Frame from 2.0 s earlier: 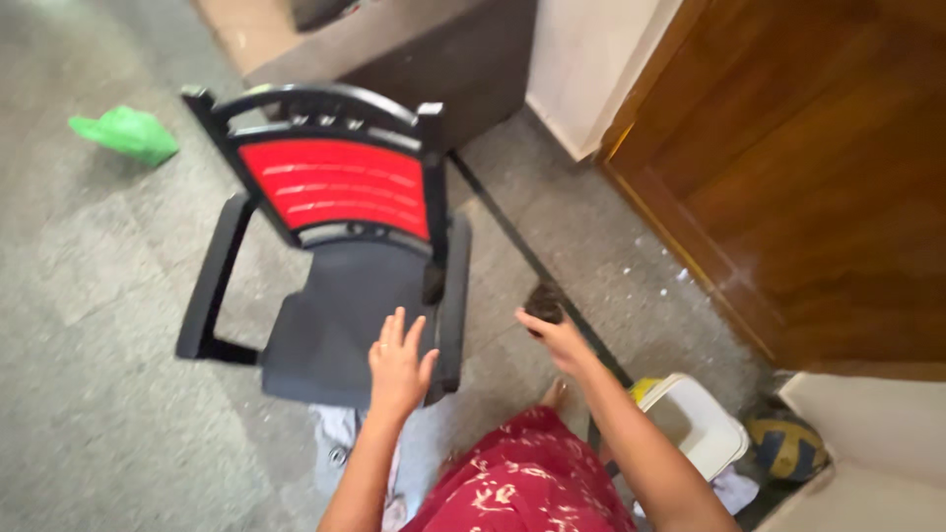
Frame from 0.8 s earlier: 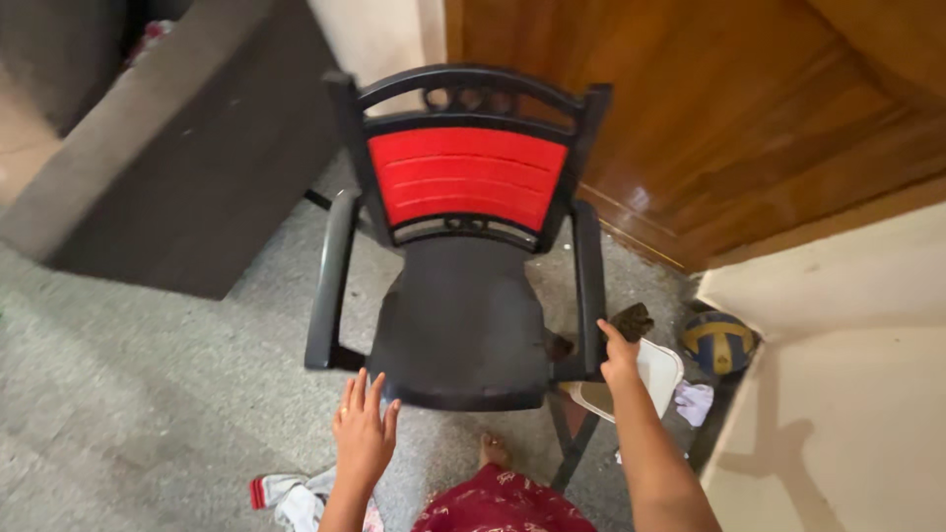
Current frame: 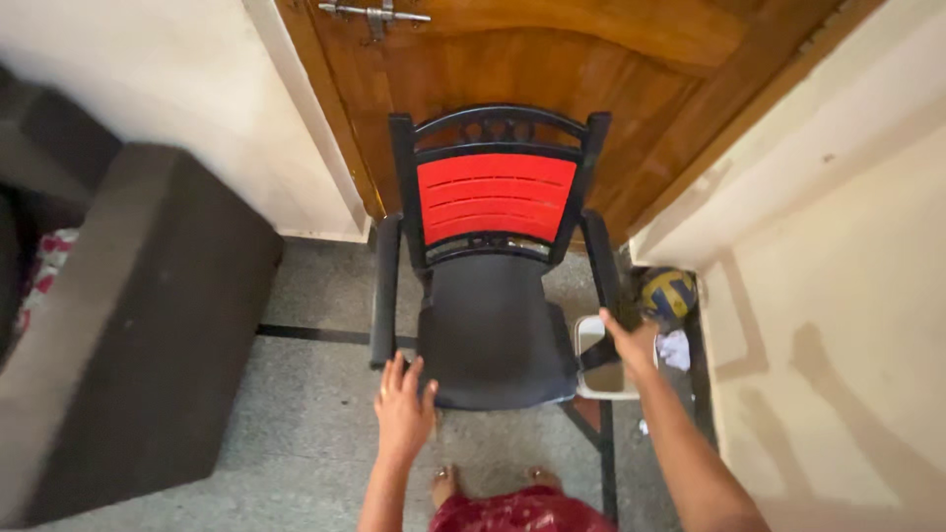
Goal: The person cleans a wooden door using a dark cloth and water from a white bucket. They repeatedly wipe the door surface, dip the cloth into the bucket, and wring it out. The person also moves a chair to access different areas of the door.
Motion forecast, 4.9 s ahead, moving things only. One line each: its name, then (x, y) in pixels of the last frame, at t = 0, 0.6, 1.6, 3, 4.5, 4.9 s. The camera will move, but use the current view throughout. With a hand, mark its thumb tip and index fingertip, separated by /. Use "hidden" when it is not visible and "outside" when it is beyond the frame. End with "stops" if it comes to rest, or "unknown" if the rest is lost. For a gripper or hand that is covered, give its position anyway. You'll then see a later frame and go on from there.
dark cloth: (633, 316) (672, 183) hidden outside outside outside
left hand: (434, 391)/(418, 365) (406, 308)/(395, 266) outside outside unknown
right hand: (602, 318)/(617, 316) (682, 195)/(693, 168) unknown

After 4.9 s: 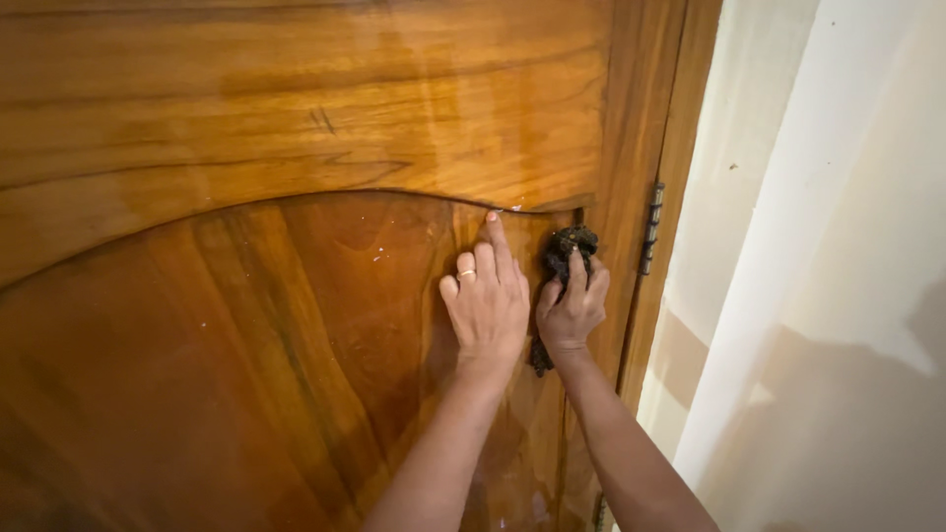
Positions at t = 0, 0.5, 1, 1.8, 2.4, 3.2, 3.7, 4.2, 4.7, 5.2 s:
dark cloth: (566, 251) (564, 256) (563, 257) (564, 259) (568, 260) (528, 250) (239, 372) outside hidden outside
left hand: (511, 265)/(496, 217) (509, 274)/(511, 213) (509, 258)/(510, 217) (504, 260)/(497, 222) (497, 268)/(498, 222) (368, 394)/(367, 389) outside outside outside outside
right hand: (558, 277)/(575, 249) (557, 281)/(572, 252) (558, 281)/(573, 254) (557, 283)/(573, 256) (561, 284)/(577, 257) (494, 262)/(535, 239) (256, 368)/(228, 330) outside unknown

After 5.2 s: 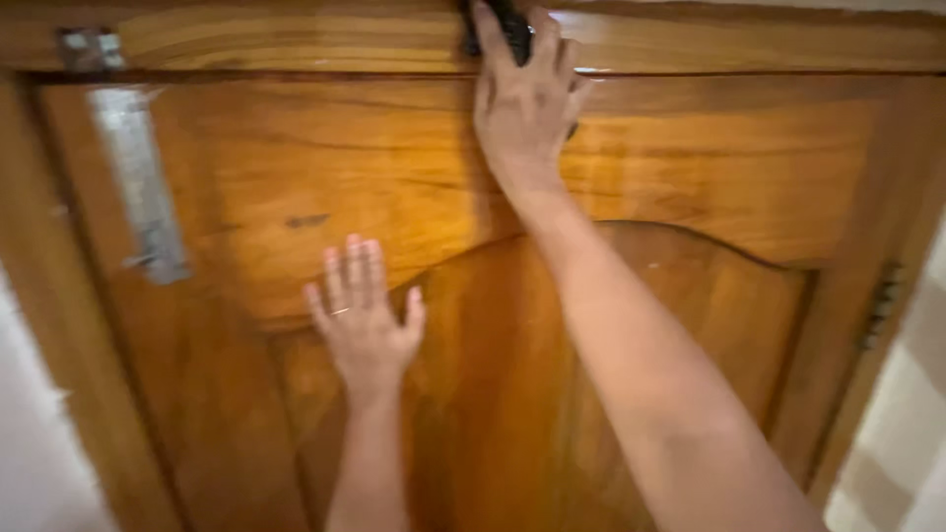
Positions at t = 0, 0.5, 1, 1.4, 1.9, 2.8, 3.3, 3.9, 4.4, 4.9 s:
dark cloth: (503, 30) (834, 6) outside outside outside (904, 293) (855, 196) (653, 209) (368, 207) (220, 152)
left hand: (409, 290)/(367, 240) (660, 223)/(647, 169) (839, 179)/(831, 120) (842, 188)/(835, 127) (841, 189)/(839, 127) (832, 194)/(837, 134) (801, 221)/(808, 165) (573, 270)/(563, 229) (274, 338)/(241, 300) (96, 443)/(58, 415)
right hand: (490, 68)/(473, 8) (811, 49)/outside outside outside (935, 220)/outside (859, 310)/(865, 280) (855, 215)/(899, 175) (618, 228)/(635, 182) (298, 258)/(292, 192) (129, 189)/(92, 131)

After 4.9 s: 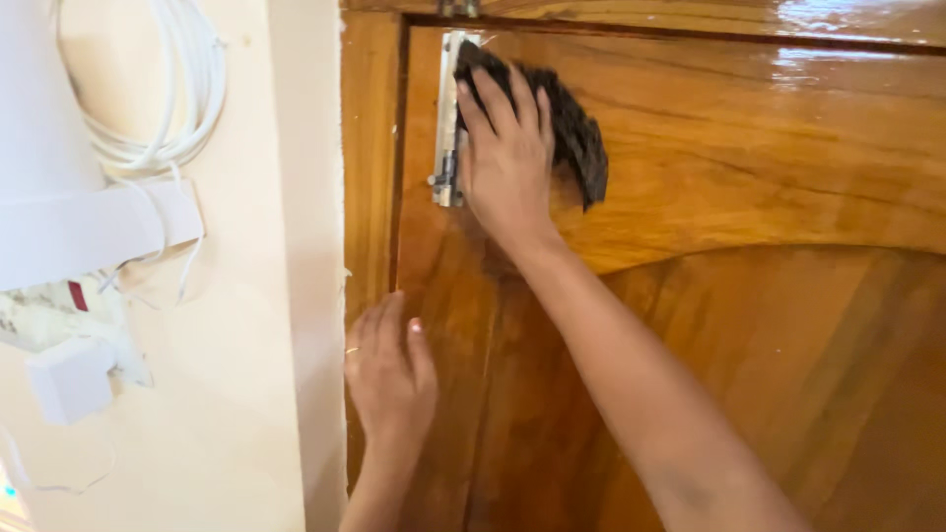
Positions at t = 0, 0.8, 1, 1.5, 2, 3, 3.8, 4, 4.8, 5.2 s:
dark cloth: (547, 112) (405, 295) (388, 260) outside outside (308, 26) (400, 27) (399, 73) (450, 338) (466, 107)
left hand: (414, 326)/(396, 298) (381, 308)/(396, 287) (397, 241)/(355, 207) (463, 4)/outside outside (356, 50)/(314, 27) (403, 85)/(416, 38) (400, 130)/(413, 92) (456, 369)/(457, 339) (472, 161)/(468, 113)
right hand: (473, 137)/(466, 87) (421, 287)/(436, 255) (435, 213)/(429, 194) (521, 126)/(541, 85) (520, 126)/(544, 86) (531, 132)/(551, 101) (540, 134)/(560, 103) (539, 135)/(559, 103) (540, 138)/(556, 107) (543, 136)/(558, 98)

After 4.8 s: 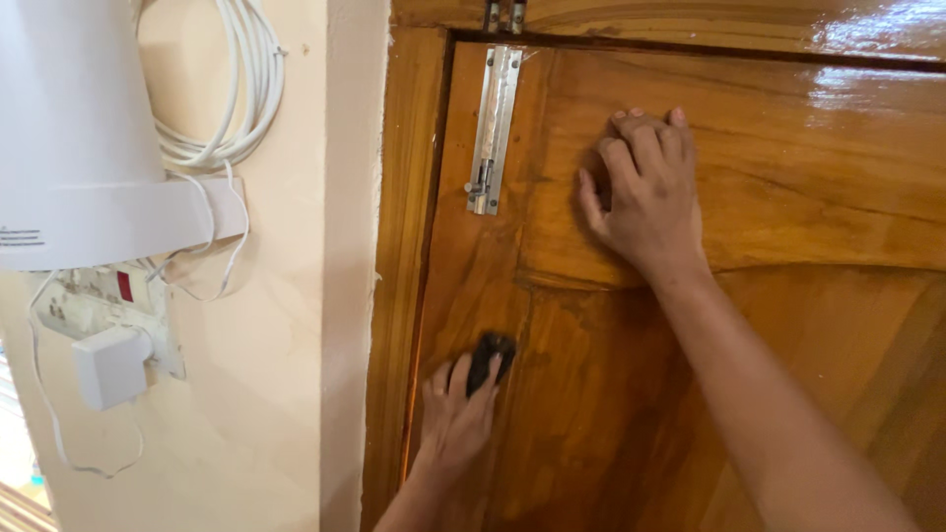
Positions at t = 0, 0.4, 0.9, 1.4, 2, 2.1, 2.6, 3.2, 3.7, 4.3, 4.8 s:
dark cloth: (488, 361) (521, 145) (514, 44) (502, 143) (521, 211) (532, 165) (531, 99) (559, 176) (588, 131) (577, 137) (593, 152)
left hand: (493, 391)/(495, 362) (523, 193)/(523, 150) (523, 103)/(512, 62) (516, 183)/(504, 165) (531, 242)/(532, 217) (538, 203)/(538, 177) (532, 144)/(535, 122) (578, 181)/(531, 98) (535, 201)/(501, 147) (531, 209)/(501, 153) (515, 215)/(487, 163)
right hand: (589, 174)/(606, 146) (592, 172)/(609, 139) (595, 173)/(612, 140) (595, 172)/(612, 150) (599, 173)/(617, 151) (599, 173)/(614, 154) (607, 172)/(615, 157) (552, 111)/(563, 77) outside outside (645, 64)/outside

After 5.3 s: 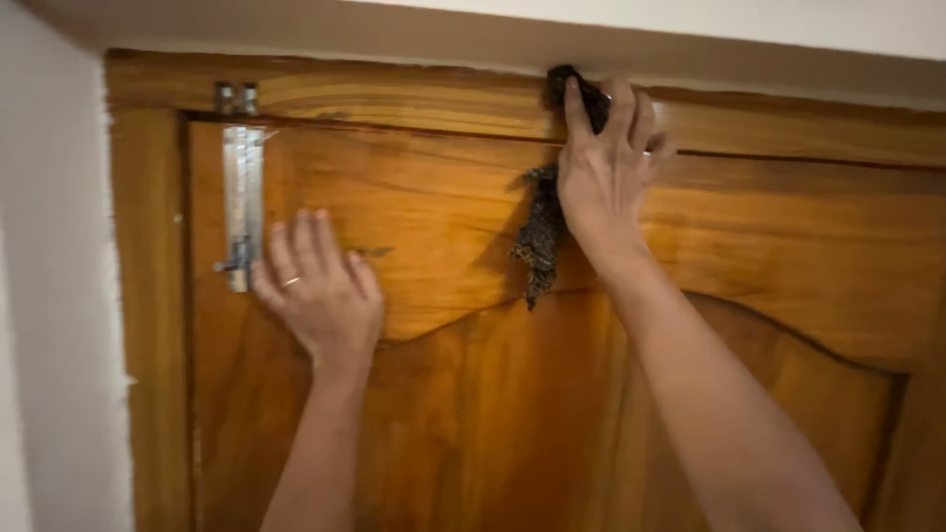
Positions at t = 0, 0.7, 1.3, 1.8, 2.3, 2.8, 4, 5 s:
dark cloth: (550, 199) (924, 209) outside outside (782, 322) (787, 303) (758, 432) (835, 476)
left hand: (352, 254)/(320, 215) (821, 178)/(789, 104) (843, 191)/(808, 122) (854, 184)/(813, 116) (814, 217)/(809, 153) (776, 280)/(779, 218) (787, 278)/(767, 222) (746, 357)/(728, 295)
right hand: (582, 143)/(575, 89) outside outside outside (806, 293)/(813, 263) (810, 275)/(831, 270) (652, 374)/(670, 356) (846, 425)/(868, 421)

